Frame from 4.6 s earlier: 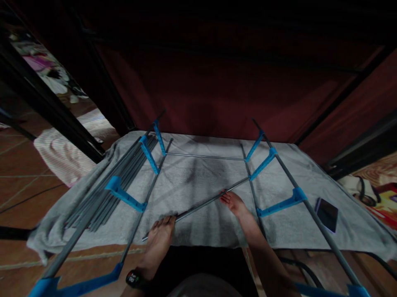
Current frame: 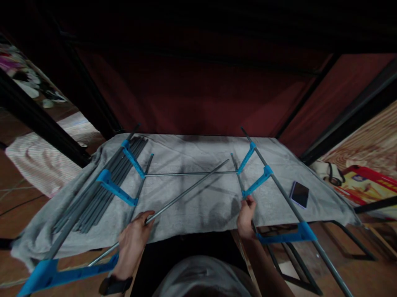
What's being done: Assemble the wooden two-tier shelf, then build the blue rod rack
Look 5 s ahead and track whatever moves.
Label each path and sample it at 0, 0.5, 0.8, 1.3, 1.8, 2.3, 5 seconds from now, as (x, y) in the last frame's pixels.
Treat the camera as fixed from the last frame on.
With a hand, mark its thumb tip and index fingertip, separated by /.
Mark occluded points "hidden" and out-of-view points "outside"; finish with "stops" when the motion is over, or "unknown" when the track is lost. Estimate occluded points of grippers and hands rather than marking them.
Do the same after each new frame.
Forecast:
gray metal rod: (172, 201) (188, 203) (191, 194) (194, 179) (193, 172) (190, 163) (184, 150)
left hand: (151, 218)/(153, 213) (167, 217)/(171, 213) (181, 202)/(185, 195) (194, 183)/(195, 178) (193, 174)/(194, 170) (192, 165)/(193, 162) (195, 153)/(198, 149)

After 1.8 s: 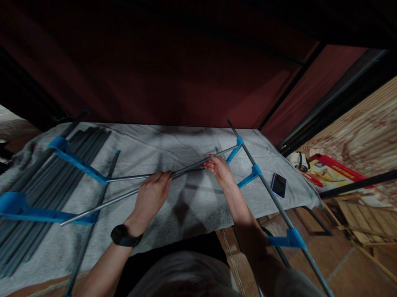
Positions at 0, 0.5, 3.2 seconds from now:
gray metal rod: (171, 176) (165, 166) (155, 150)
left hand: (170, 179)/(172, 173) (168, 169)/(170, 164) (172, 154)/(176, 147)
right hand: (210, 155)/(210, 157) (210, 152)/(210, 153) (238, 154)/(236, 150)

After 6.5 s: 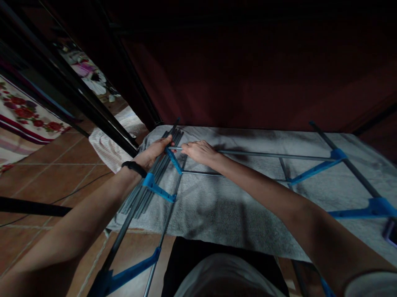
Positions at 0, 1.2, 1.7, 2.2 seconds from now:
right hand: (182, 153)/(185, 151) (182, 154)/(184, 149) (280, 181)/(278, 175) (329, 166)/(343, 153)

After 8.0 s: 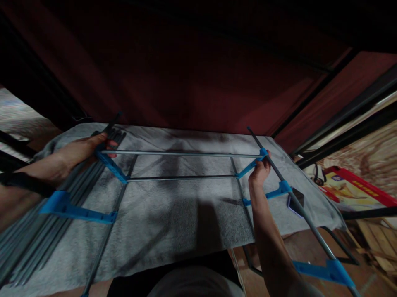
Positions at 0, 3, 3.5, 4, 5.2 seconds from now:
gray metal rod: hidden (54, 157) (44, 130) (107, 149) (186, 182)
right hand: (259, 161)/(266, 151) (208, 211)/(203, 202) stops

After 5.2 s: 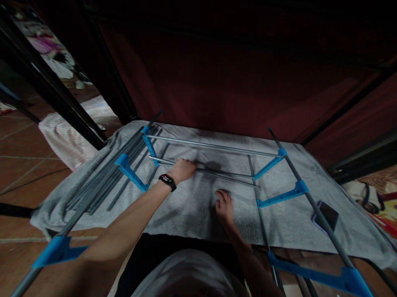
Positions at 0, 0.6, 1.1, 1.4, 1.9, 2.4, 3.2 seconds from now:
gray metal rod: (202, 170) (204, 184) (206, 183) (205, 185) stops
left hand: (195, 171)/(193, 171) (189, 184)/(192, 184) (191, 186)/(196, 185) (190, 188)/(196, 185) stops
right hand: (220, 203)/(215, 193) (220, 203)/(215, 194) (220, 203)/(215, 194) (220, 203)/(216, 194) (220, 203)/(216, 194) (234, 200)/(232, 189) (235, 196)/(235, 188)

